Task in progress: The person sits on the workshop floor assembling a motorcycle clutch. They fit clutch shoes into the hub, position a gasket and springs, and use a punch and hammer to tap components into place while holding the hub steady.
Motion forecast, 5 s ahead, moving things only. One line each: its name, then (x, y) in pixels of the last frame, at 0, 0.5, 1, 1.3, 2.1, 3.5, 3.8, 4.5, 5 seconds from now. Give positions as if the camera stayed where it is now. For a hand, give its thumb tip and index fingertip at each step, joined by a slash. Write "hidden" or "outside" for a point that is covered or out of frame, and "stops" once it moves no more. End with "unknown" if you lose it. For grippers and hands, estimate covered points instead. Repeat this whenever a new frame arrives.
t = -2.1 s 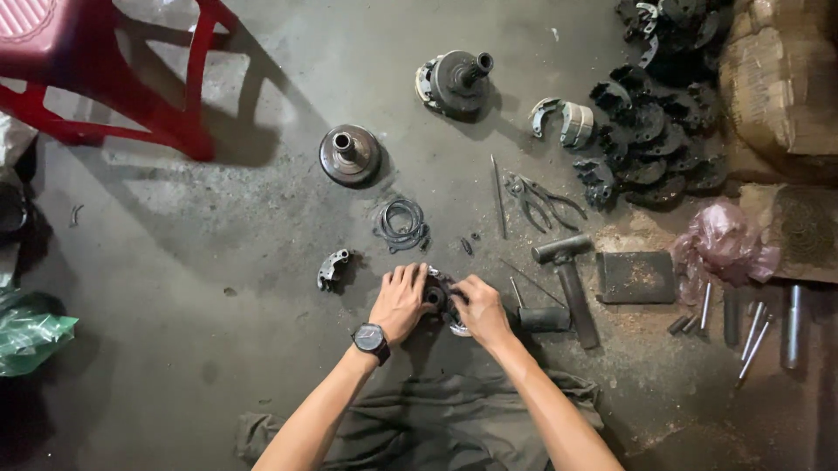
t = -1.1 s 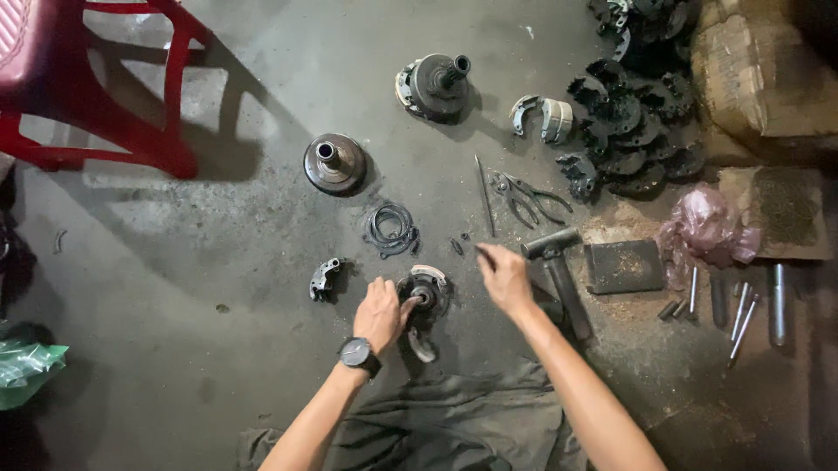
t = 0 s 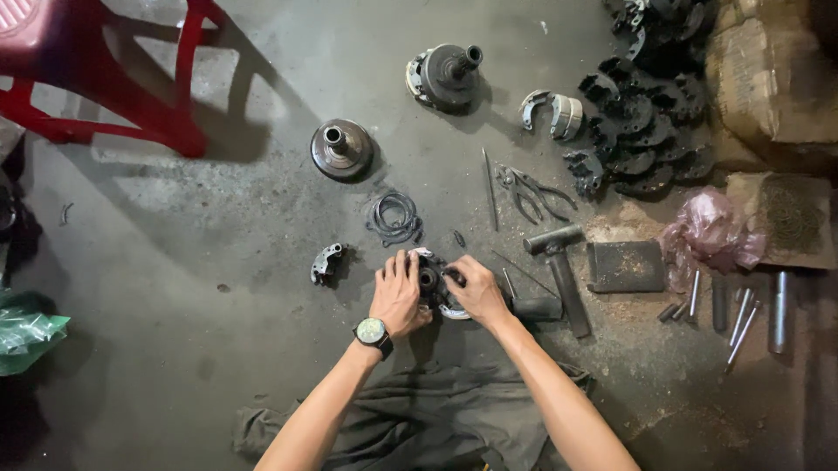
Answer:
round clutch hub assembly: (428, 279) (429, 277) (430, 275) (430, 275) (430, 276) (434, 275) (441, 279) (481, 292) (475, 299)
curved clutch shoe: (453, 311) (453, 311) (453, 311) (453, 311) (457, 308) (455, 277) (459, 275) hidden hidden
left hand: (424, 315)/(411, 252) (426, 315)/(412, 250) (427, 313)/(413, 249) (426, 310)/(412, 248) (427, 311)/(413, 249) (432, 309)/(415, 250) (431, 322)/(435, 250) (490, 338)/(465, 242) (487, 343)/(464, 257)
right hand: (448, 278)/(449, 269) (454, 267)/(459, 258) (448, 280)/(447, 275) (448, 278)/(449, 268) (457, 313)/(465, 283) (512, 252)/(529, 232) (459, 277)/(463, 267) (490, 321)/(480, 266) (486, 325)/(477, 272)

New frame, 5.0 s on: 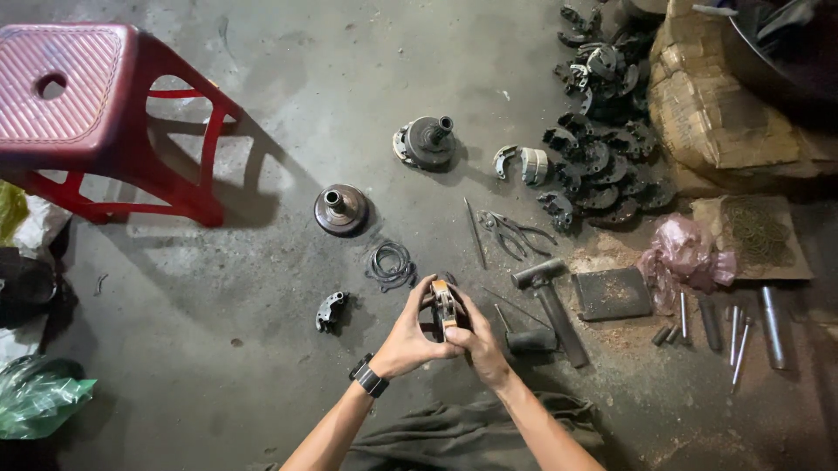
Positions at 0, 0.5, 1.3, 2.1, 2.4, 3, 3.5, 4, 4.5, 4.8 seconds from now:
round clutch hub assembly: (443, 310) (450, 337) (440, 313) (440, 312) (442, 316) (425, 306) stops
metal pliers: (501, 235) (501, 235) (501, 235) (501, 235) (501, 235) (501, 235) (501, 235) (501, 227) (504, 299) (451, 335)
small dark coil spring: (449, 277) (449, 277) (449, 277) (449, 277) (449, 277) (449, 277) (432, 291) (428, 303) stops
left hand: (456, 350)/(434, 275) (449, 379)/(449, 303) (449, 364)/(431, 276) (445, 361)/(434, 275) (443, 350)/(437, 284) (434, 329)/(445, 285) (423, 279)/(429, 268) (419, 285)/(424, 280) (426, 296)/(428, 283) (418, 291)/(425, 282)
right hand: (453, 331)/(445, 288) (482, 300)/(431, 304) (435, 347)/(439, 281) (439, 345)/(438, 280) (441, 339)/(458, 285) (499, 249)/(498, 242) (431, 277)/(427, 277) (490, 225)/(503, 213) (485, 288)/(479, 295) (446, 331)/(441, 345)

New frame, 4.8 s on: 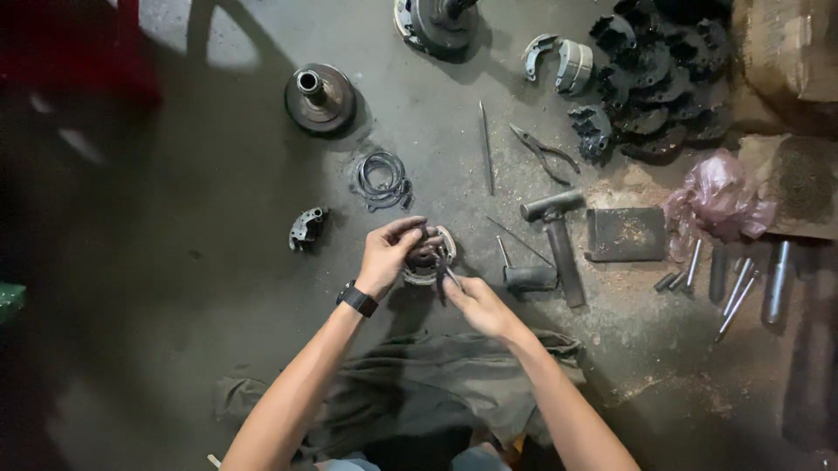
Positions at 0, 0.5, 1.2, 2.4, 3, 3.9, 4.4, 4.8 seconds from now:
metal pliers: (444, 272) (445, 266) (447, 266) (447, 271) (444, 271) (445, 268) (445, 268) (465, 257)
small dark coil spring: (424, 229) (433, 237) (435, 243) (424, 230) (426, 234) (432, 246) (432, 245) hidden
left hand: (416, 232)/(424, 219) (424, 240)/(428, 229) (426, 250)/(434, 236) (418, 234)/(417, 219) (420, 238)/(422, 224) (418, 254)/(430, 240) (418, 253)/(431, 238) (428, 257)/(429, 250)
right hand: (446, 281)/(437, 291) (443, 276)/(453, 290) (438, 283)/(448, 291) (447, 281)/(443, 298) (440, 281)/(449, 298) (438, 283)/(449, 295) (434, 291)/(436, 299) (450, 274)/(442, 271)

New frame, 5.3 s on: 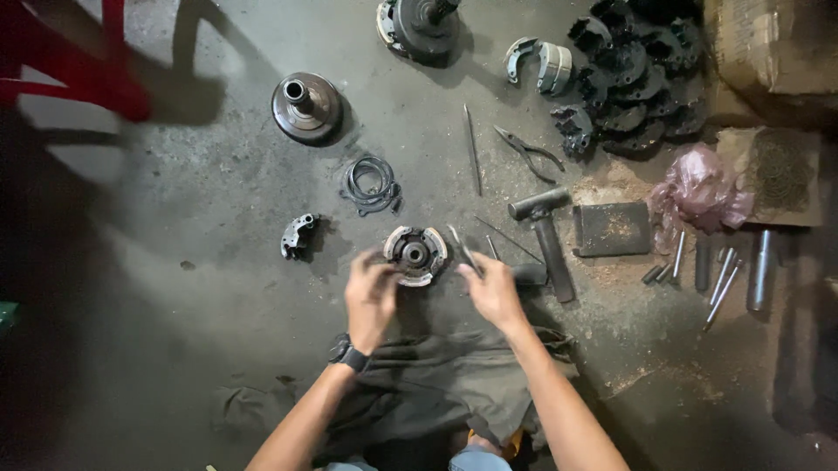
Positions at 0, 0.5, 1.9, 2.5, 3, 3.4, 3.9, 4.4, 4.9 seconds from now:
round clutch hub assembly: (415, 255) (424, 241) (430, 241) (425, 235) (422, 241) (421, 239) stops
metal pliers: (466, 255) (483, 246) (494, 237) (498, 252) (441, 264) stops
small dark coil spring: (394, 204) (394, 204) (394, 204) (406, 194) (422, 220) (426, 224) (429, 234) (431, 231) (433, 228)
left hand: (396, 273)/(390, 264) (425, 268)/(432, 253) (420, 243)/(419, 225) (404, 201)/(404, 192) (411, 230)/(412, 213) (418, 237)/(420, 222) (416, 244)/(426, 229) stops
right hand: (458, 271)/(457, 263) (469, 235)/(471, 229) (481, 232)/(483, 224) (492, 243)/(483, 236) (437, 276)/(444, 287) (437, 276)/(448, 286) (440, 274)/(449, 286) (427, 283)/(436, 291) (431, 276)/(432, 288)

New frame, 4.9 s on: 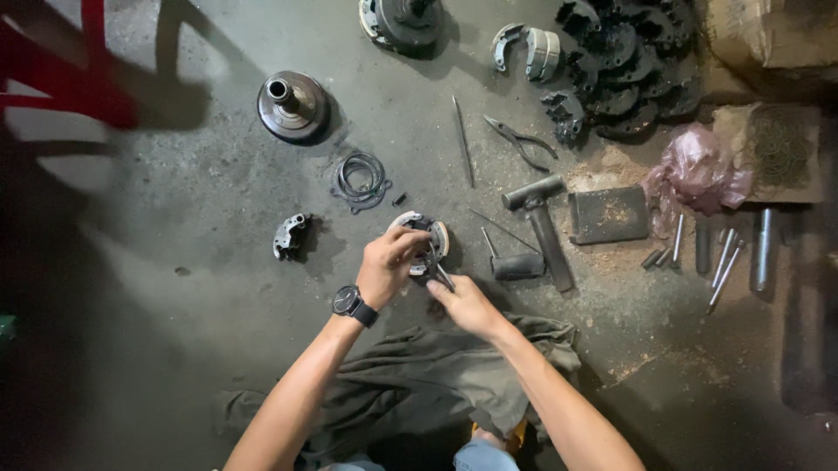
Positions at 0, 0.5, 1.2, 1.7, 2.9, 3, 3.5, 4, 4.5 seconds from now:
metal pliers: (439, 271) (438, 270) (435, 274) (438, 275) (452, 272) (465, 239) (445, 272) (464, 269) (484, 250)
small dark coil spring: (429, 237) (410, 223) (417, 234) (425, 248) hidden hidden hidden hidden hidden
left hand: (412, 249)/(427, 234) (404, 233)/(404, 217) (406, 240)/(412, 225) (413, 263)/(423, 246) (391, 250)/(384, 237) (383, 273)/(375, 268) (400, 235)/(394, 226) (430, 288)/(429, 280) (412, 276)/(423, 263)
right hand: (430, 284)/(433, 296) (435, 283)/(428, 296) (431, 288)/(441, 303) (437, 290)/(451, 299) (448, 277)/(447, 266) (455, 251)/(456, 243) (439, 284)/(433, 281) (452, 283)/(445, 280) (473, 249)/(475, 238)

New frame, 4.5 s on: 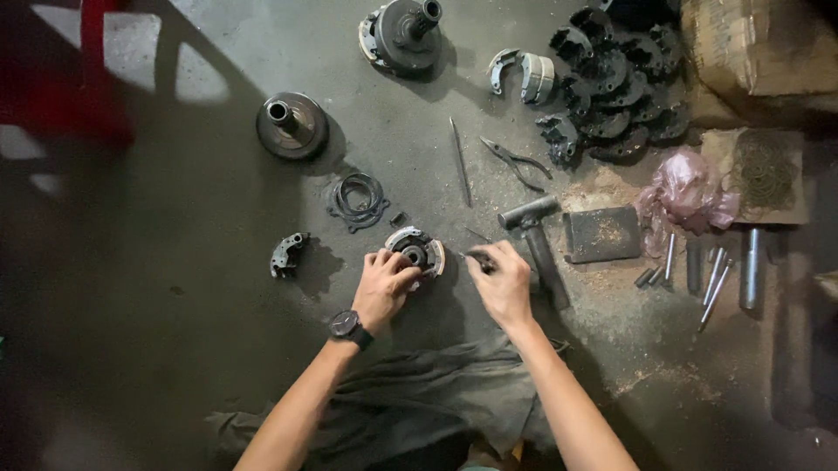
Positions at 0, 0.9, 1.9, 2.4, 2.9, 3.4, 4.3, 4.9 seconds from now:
metal pliers: (481, 260) (458, 260) (444, 256) (482, 274) (504, 250) (498, 265) (473, 260) (476, 257)
left hand: (410, 286)/(419, 273) (414, 283)/(423, 267) (426, 287)/(391, 247) (414, 288)/(412, 226) (427, 292)/(409, 227) (418, 273)/(416, 261) (417, 273)/(424, 260) (416, 271)/(424, 257)
right hand: (470, 259)/(472, 248) (442, 254)/(445, 253) (424, 255)/(429, 250) (471, 267)/(471, 268) (487, 251)/(497, 235) (477, 263)/(468, 252) (452, 263)/(456, 262) (455, 260)/(458, 256)

